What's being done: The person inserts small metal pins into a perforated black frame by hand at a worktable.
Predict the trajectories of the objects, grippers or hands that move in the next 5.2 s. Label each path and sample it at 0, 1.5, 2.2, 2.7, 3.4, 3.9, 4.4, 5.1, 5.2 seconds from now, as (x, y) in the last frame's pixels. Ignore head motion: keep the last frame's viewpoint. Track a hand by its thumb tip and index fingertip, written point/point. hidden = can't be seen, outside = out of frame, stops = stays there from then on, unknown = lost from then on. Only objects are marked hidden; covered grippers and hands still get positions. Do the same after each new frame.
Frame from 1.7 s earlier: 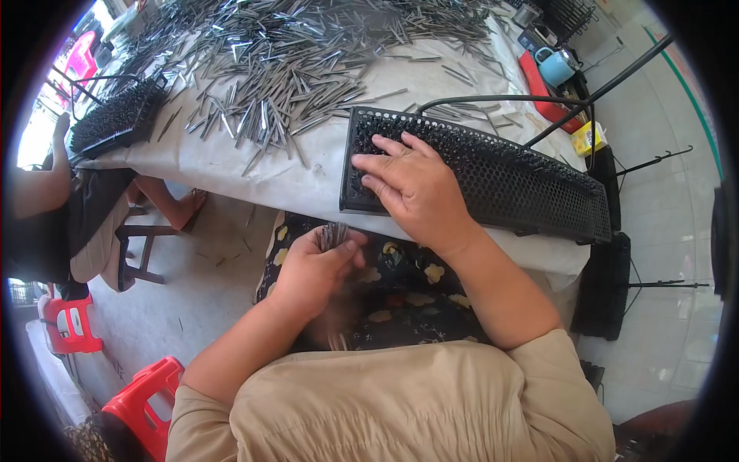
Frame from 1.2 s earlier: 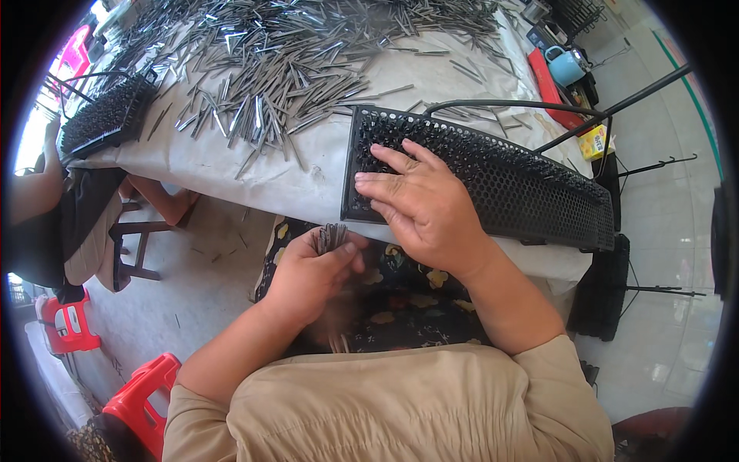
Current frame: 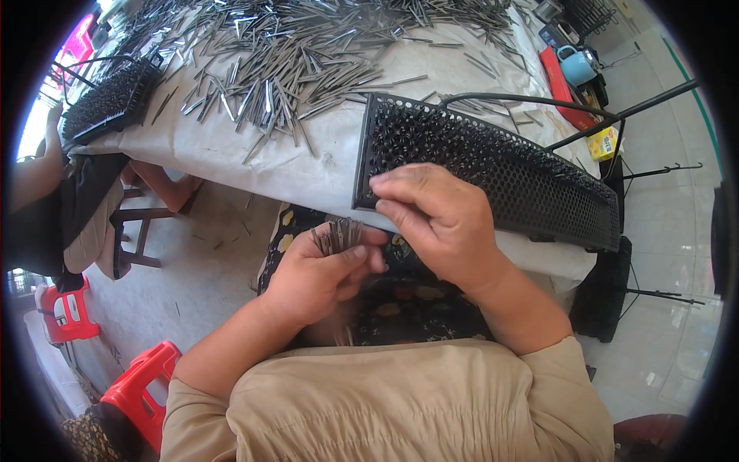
small bundle of metal pins: (339, 237) (363, 260) stops
pinch of metal pins: hidden hidden hidden hidden hidden (435, 185) (438, 183) (453, 176) (453, 173)
left hand: (363, 246)/(378, 239) (388, 274)/(396, 276) stops
right hand: (386, 209)/(375, 185) (422, 167)/(430, 144) (416, 169)/(419, 146) (397, 176)/(392, 149) (423, 173)/(425, 151) (429, 174)/(429, 153) (445, 174)/(445, 158) (460, 167)/(462, 148) (460, 162)/(463, 144)

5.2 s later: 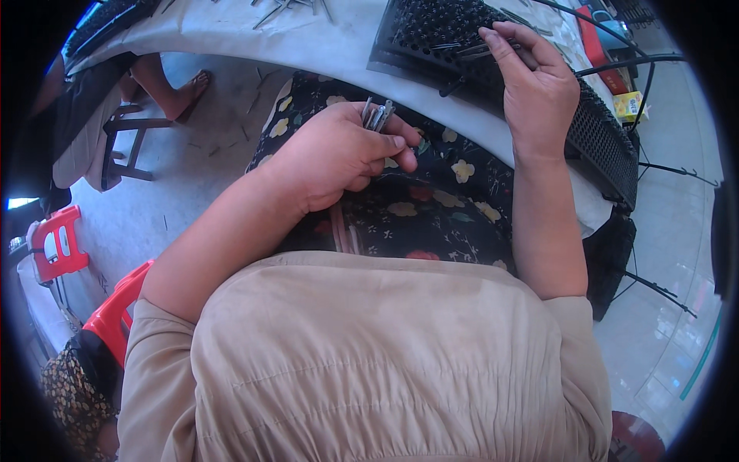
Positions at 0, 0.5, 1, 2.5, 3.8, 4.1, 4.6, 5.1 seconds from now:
small bundle of metal pins: (376, 117) (375, 117) (377, 117) (435, 139) (464, 144) (410, 144) (408, 148) (414, 148)
pinch of metal pins: (485, 49) (459, 44) (446, 45) hidden hidden hidden hidden hidden
pinch of metal pins: hidden hidden hidden hidden hidden (518, 88) (500, 51) (511, 50)
left hand: (400, 143)/(411, 140) (401, 144)/(412, 139) (402, 143)/(412, 141) (439, 149)/(445, 167) (468, 154)/(471, 166) (441, 157)/(445, 158) (443, 164)/(443, 159) (448, 164)/(449, 159)
right hand: (494, 37)/(497, 24) (474, 40)/(474, 27) (457, 41)/(451, 23) (462, 130)/(457, 110) (483, 142)/(478, 124) (529, 90)/(537, 72) (504, 55)/(512, 36) (505, 52)/(512, 36)

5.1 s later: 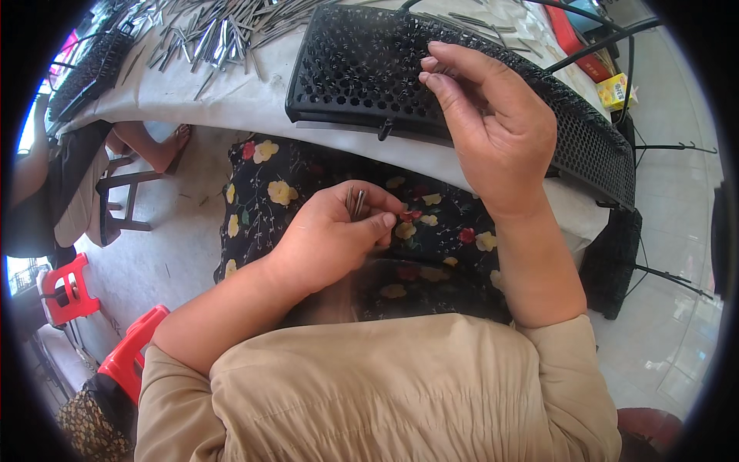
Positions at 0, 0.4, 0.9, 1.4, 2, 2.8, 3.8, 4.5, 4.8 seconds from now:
small bundle of metal pins: (357, 204) (358, 203) (359, 203) (355, 206) (354, 212) (433, 185) (445, 166) (441, 173) (495, 158)
pinch of metal pins: (439, 72) (444, 75) (444, 82) (511, 68) hidden hidden hidden hidden hidden
left hand: (394, 217)/(399, 208) (395, 216)/(401, 208) (395, 219)/(401, 208) (391, 218)/(396, 211) (390, 225)/(395, 217) (474, 209)/(469, 188) (467, 186)/(479, 185) (465, 233)/(462, 212) (489, 183)/(488, 196)
right hand: (433, 76)/(434, 54) (440, 78)/(438, 51) (453, 83)/(450, 54) (505, 63)/(504, 42) (475, 114)/(450, 81) (494, 37)/(492, 28) (466, 165)/(455, 154) (437, 189)/(432, 182) (518, 151)/(515, 133)

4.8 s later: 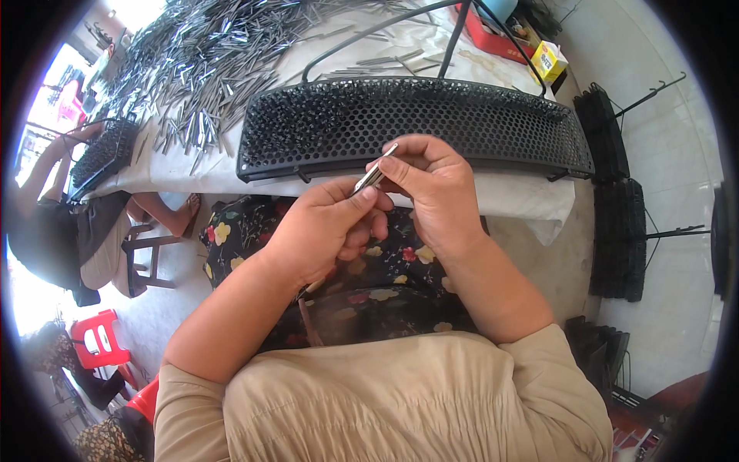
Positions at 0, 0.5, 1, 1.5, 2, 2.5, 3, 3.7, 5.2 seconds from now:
small bundle of metal pins: (374, 171) (411, 93) (403, 94) (397, 97) hidden hidden hidden hidden hidden
large handful of metal pins: hidden hidden hidden hidden hidden hidden hidden (213, 131) (223, 111)
left hand: (375, 192)/(386, 203) (360, 221)/(364, 204) (221, 245)/(219, 223) (191, 250)/(186, 223) (200, 244)/(197, 216) (205, 241)/(199, 214) (211, 176)/(178, 165) (185, 109)/(172, 116) (232, 104)/(214, 97)
right hand: (387, 158)/(387, 145) (421, 85)/(425, 79) (413, 90)/(414, 81) (405, 93)/(406, 83) (392, 97)/(386, 83) (399, 102)/(396, 91) (437, 115)/(437, 86) (440, 124)/(446, 88) (446, 127)/(453, 99)

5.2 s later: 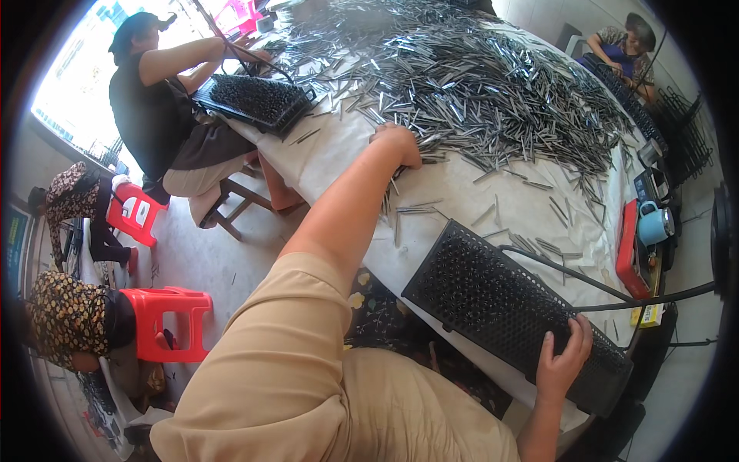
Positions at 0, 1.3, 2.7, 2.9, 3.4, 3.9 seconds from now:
large handful of metal pins: (398, 162) (362, 63) (368, 112) (350, 98) (332, 152) (489, 132)
left hand: (413, 167)/(399, 141) (377, 77)/(375, 77) (341, 122)/(383, 95) (344, 117)/(347, 79) (349, 160)/(325, 155) (502, 150)/(492, 137)
right hand: (553, 336)/(573, 321) (551, 337)/(571, 321) (558, 335)/(603, 316) (563, 334)/(604, 317) (564, 332)/(577, 314) (560, 335)/(575, 317)

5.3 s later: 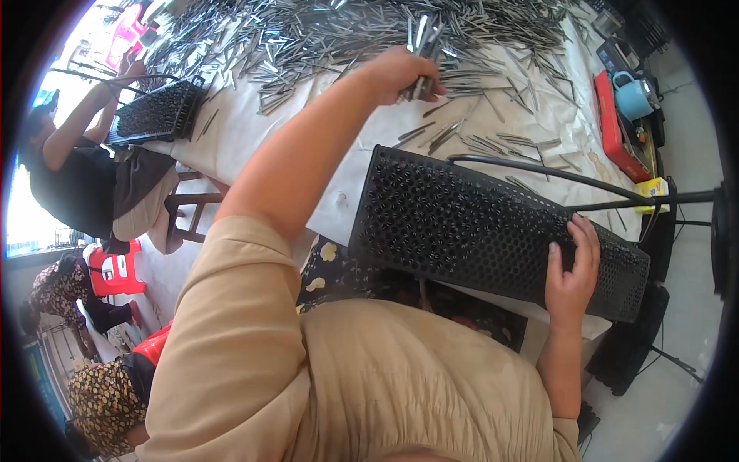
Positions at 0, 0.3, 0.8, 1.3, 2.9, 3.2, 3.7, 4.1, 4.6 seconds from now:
black perforated frame with hanging hook: (499, 231) (499, 231) (522, 216) (484, 204) stops
large handful of metal pins: (423, 58) (301, 113) (334, 165) (273, 137) (424, 277) (413, 307) (449, 305) (441, 320) (467, 323)
left hand: (433, 76)/(431, 79) (320, 107)/(319, 109) (345, 160)/(348, 160) (287, 135)/(290, 138) (418, 311)/(420, 301) (406, 344)/(419, 325) (423, 343)/(419, 332) (432, 338)/(424, 329) (419, 297)/(418, 293)
right hand: (560, 247)/(571, 226) (604, 268)/(613, 261) (636, 270)/(646, 274) (617, 270)/(635, 273) (403, 296)/(412, 248) (401, 294)/(397, 301) (503, 256)/(477, 273) (516, 250)/(494, 280) (526, 262)/(504, 290)

